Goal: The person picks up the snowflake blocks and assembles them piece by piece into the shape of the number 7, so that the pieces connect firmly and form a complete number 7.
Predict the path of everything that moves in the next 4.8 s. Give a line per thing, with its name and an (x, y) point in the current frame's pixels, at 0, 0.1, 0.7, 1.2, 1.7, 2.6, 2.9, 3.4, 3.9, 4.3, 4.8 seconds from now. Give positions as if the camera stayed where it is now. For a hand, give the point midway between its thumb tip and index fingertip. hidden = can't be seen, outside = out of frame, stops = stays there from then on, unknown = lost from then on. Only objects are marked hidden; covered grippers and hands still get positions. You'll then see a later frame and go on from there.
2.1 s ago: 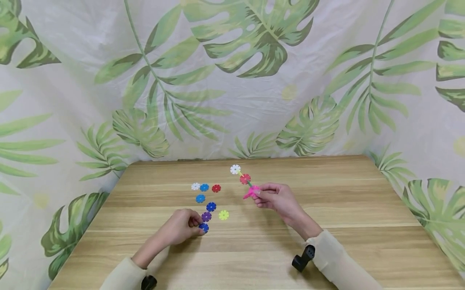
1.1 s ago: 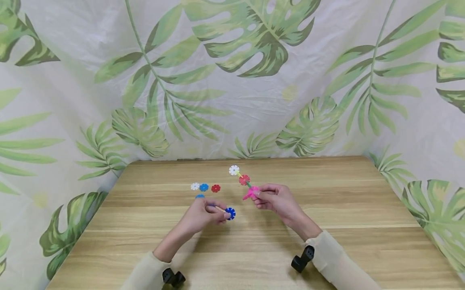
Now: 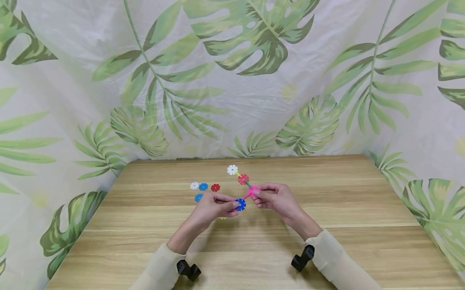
dark blue snowflake block: (240, 205) (241, 205) (245, 209) (241, 201) (244, 198) (252, 199) (249, 197) stops
white snowflake block: (194, 185) (194, 185) (194, 185) (194, 185) (194, 185) (194, 185) (194, 185) (194, 185) (193, 185) (195, 184) (219, 193)
left hand: (230, 202) (230, 202) (234, 206) (231, 196) (233, 195) (193, 201) (186, 186) (187, 183) (185, 185) (187, 183) (209, 194)
right hand: (245, 191) (245, 191) (246, 196) (243, 189) (236, 199) (246, 200) (244, 197) (242, 192) stops

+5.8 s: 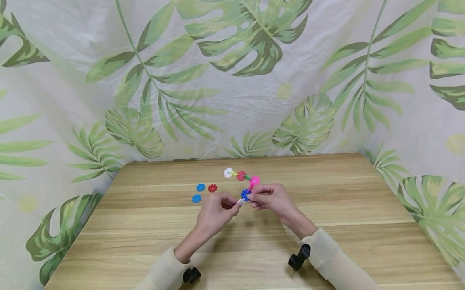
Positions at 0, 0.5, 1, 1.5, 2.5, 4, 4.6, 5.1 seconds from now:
multicolored snowflake block chain: (244, 177) (252, 175) (253, 174) (255, 173) (253, 173) (249, 175) stops
light blue snowflake block: (196, 198) (196, 198) (196, 198) (196, 198) (203, 197) (235, 208) (235, 209) (238, 206)
left hand: (232, 205) (232, 201) (219, 197) (188, 194) (195, 195) (225, 204) (227, 205) (229, 202)

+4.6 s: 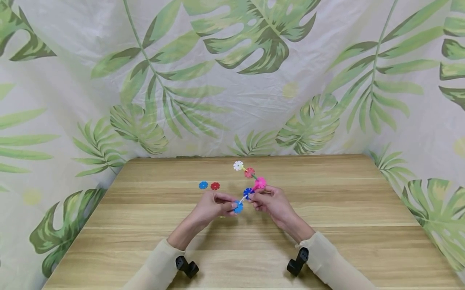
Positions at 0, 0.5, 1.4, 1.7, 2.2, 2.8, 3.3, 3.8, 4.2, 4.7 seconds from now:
multicolored snowflake block chain: (252, 176) (250, 174) (255, 176) (252, 174) (253, 172) (255, 169) (256, 169) (256, 169) (258, 171) (261, 169)
dark blue snowflake block: (248, 193) (250, 190) (251, 194) (250, 193) (253, 190) (255, 188) stops
white snowflake block: (243, 199) (245, 196) (246, 200) (245, 197) (248, 196) (250, 194) stops
light blue snowflake block: (238, 207) (240, 204) (241, 207) (240, 205) (243, 202) (244, 201) stops
light blue snowflake block: (203, 185) (203, 185) (203, 185) (203, 185) (203, 185) (203, 185) (204, 184) (203, 186) (221, 193) (238, 203)
left hand: (229, 203) (231, 200) (232, 203) (231, 201) (225, 192) (195, 184) (196, 184) (195, 184) (211, 192) (228, 205)
right hand: (242, 194) (243, 194) (242, 198) (242, 199) (235, 204) (237, 202) (238, 201) stops

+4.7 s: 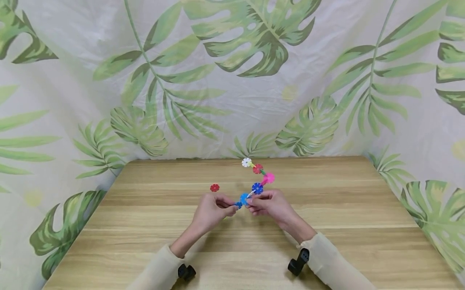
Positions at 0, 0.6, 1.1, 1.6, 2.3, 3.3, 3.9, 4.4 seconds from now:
red snowflake block: (214, 188) (214, 188) (214, 188) (214, 188) (214, 188) (215, 189) (225, 196) (233, 207)
left hand: (228, 207) (232, 208) (233, 207) (234, 206) (204, 196) (206, 189) (215, 194) (225, 204)

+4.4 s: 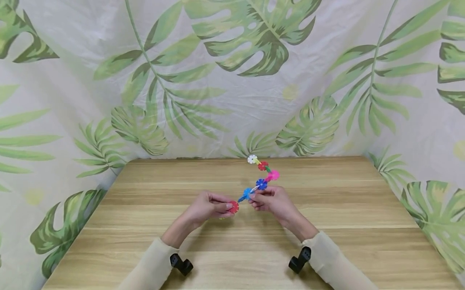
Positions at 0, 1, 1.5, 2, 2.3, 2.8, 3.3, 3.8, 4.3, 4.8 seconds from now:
multicolored snowflake block chain: (265, 168) (265, 169) (265, 170) (266, 169) (266, 169) (269, 165) (268, 166) (268, 161) (271, 161) (272, 160)
dark blue snowflake block: (262, 184) (262, 186) (262, 187) (262, 187) (262, 187) (266, 181) (265, 184) (266, 178) (270, 176) (270, 175)
white snowflake block: (254, 189) (255, 191) (255, 191) (256, 192) (255, 191) (259, 187) (259, 189) (260, 184) (263, 182) (265, 181)
light blue snowflake block: (248, 193) (248, 195) (248, 196) (249, 196) (249, 196) (252, 192) (252, 194) (253, 189) (258, 187) (259, 186)
light blue snowflake block: (241, 199) (243, 201) (242, 202) (243, 202) (243, 202) (246, 197) (246, 199) (247, 195) (252, 194) (253, 193)
red snowflake block: (233, 207) (237, 207) (237, 208) (238, 208) (239, 208) (241, 203) (240, 204) (242, 200) (247, 199) (247, 198)
left hand: (225, 204) (229, 203) (229, 203) (230, 202) (231, 202) (231, 201) (230, 203) (232, 199) (230, 197) (204, 211)

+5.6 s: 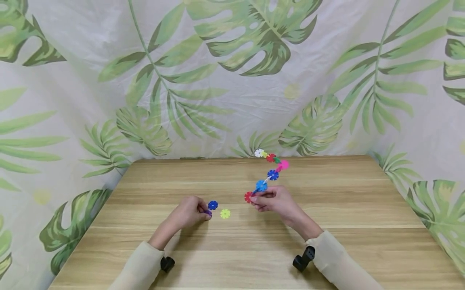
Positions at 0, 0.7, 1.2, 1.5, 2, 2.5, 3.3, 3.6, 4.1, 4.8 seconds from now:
purple snowflake block: (209, 213) (231, 205) (244, 199) stops
left hand: (201, 215) (221, 205) (235, 200) (237, 201) (239, 202) (239, 202) (238, 204) (225, 204) (208, 205) (207, 204)

